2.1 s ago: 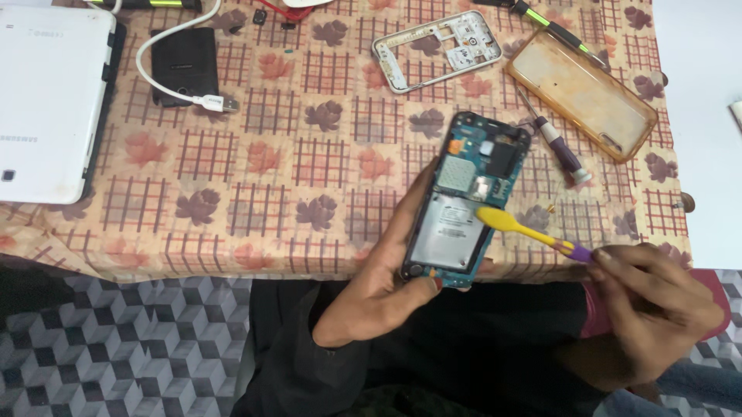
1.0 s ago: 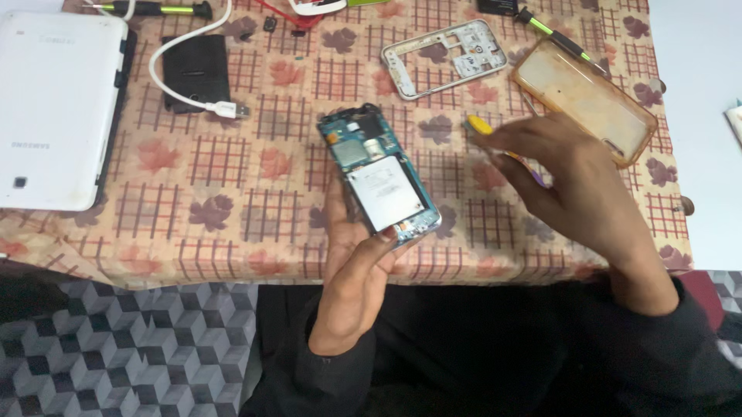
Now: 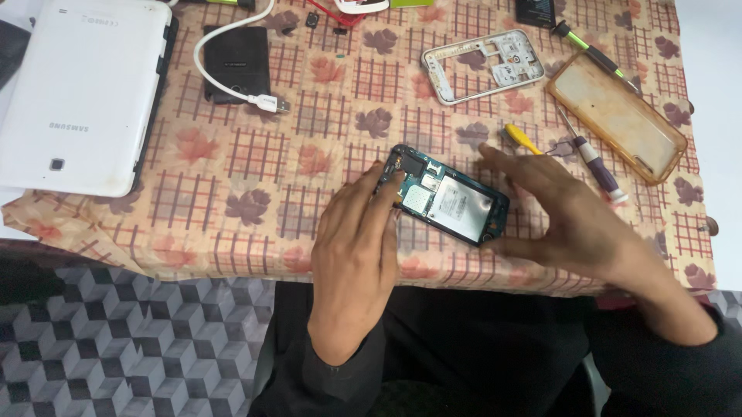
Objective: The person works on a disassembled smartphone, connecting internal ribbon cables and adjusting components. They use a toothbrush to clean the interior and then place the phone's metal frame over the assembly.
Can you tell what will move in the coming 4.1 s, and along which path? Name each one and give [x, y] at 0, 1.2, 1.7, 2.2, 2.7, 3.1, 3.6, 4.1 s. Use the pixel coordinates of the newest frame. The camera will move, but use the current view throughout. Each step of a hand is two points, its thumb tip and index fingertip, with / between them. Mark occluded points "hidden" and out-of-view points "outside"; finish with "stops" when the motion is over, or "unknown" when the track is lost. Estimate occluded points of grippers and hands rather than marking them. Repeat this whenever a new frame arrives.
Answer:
disassembled smartphone: [443, 196] [444, 198] [438, 202] [438, 202] [438, 202] [438, 202] [438, 202] [428, 200]
silver-white phone frame: [482, 67] [482, 67] [482, 67] [479, 69] [615, 27] [600, 177] [423, 186] [418, 193]
left hand: [383, 222]/[392, 176] [460, 234]/[454, 196] [387, 218]/[373, 171] [375, 216]/[362, 170] [373, 219]/[365, 174] [382, 213]/[340, 159] [366, 232]/[326, 158] [375, 222]/[338, 159]
right hand: [491, 252]/[485, 156] [504, 213]/[491, 192] [491, 167]/[480, 164] [513, 102]/[488, 24] [598, 128]/[630, 30] [578, 221]/[567, 65] [391, 215]/[385, 74] [399, 224]/[395, 129]

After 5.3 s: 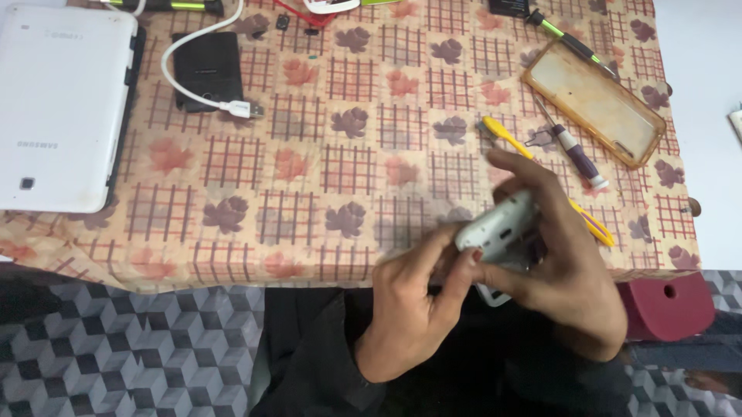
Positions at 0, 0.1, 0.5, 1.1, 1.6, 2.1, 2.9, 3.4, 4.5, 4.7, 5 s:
disassembled smartphone: [496, 249] [513, 255] [526, 265] [547, 298] [505, 271] [542, 222] [556, 241] [571, 260] [487, 322] [454, 296] [431, 261]
silver-white phone frame: [499, 247] [515, 255] [529, 270] [551, 303] [506, 272] [544, 222] [557, 243] [573, 265] [477, 324] [456, 300] [433, 263]
left hand: [475, 253]/[469, 225] [480, 261]/[476, 235] [489, 269]/[494, 244] [506, 289]/[522, 271] [465, 258]/[469, 239] [503, 287]/[499, 237] [494, 268]/[492, 232] [511, 276]/[504, 264] [500, 266]/[495, 208] [503, 309]/[451, 192] [493, 301]/[482, 226]
right hand: [464, 276]/[498, 158] [476, 274]/[528, 173] [539, 273]/[538, 236] [561, 297]/[551, 283] [521, 279]/[520, 242] [541, 259]/[549, 237] [525, 271]/[544, 243] [522, 275]/[540, 256] [499, 297]/[523, 274] [508, 290]/[517, 277] [497, 280]/[529, 295]

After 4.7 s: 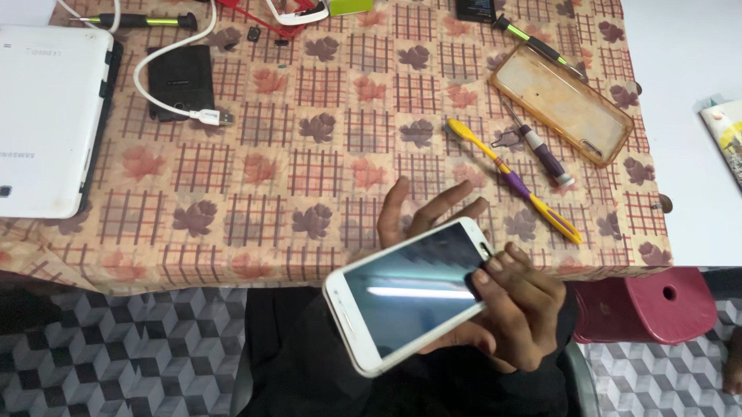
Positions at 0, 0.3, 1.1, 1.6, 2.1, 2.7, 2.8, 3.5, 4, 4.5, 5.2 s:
disassembled smartphone: [412, 294] [389, 260] [435, 278] [447, 259] [463, 281] [570, 342] [569, 342] [471, 273] [482, 283] [470, 287] [460, 270]
silver-white phone frame: [412, 298] [389, 263] [435, 298] [447, 264] [463, 286] [572, 349] [571, 349] [471, 276] [482, 284] [470, 287] [460, 270]
left hand: [460, 306]/[408, 193] [449, 298]/[443, 225] [450, 288]/[443, 254] [444, 276]/[442, 266] [431, 303]/[403, 256] [544, 365]/[483, 332] [544, 363]/[480, 331] [430, 292]/[439, 268] [442, 302]/[446, 275] [436, 285]/[437, 288] [390, 263]/[422, 252]
right hand: [474, 288]/[482, 275] [462, 279]/[491, 292] [491, 280]/[510, 275] [476, 287]/[488, 278] [450, 312]/[457, 281] [625, 304]/[656, 292] [619, 301]/[646, 292] [482, 296]/[482, 281] [497, 306]/[499, 283] [495, 287]/[506, 296] [529, 321]/[528, 306]

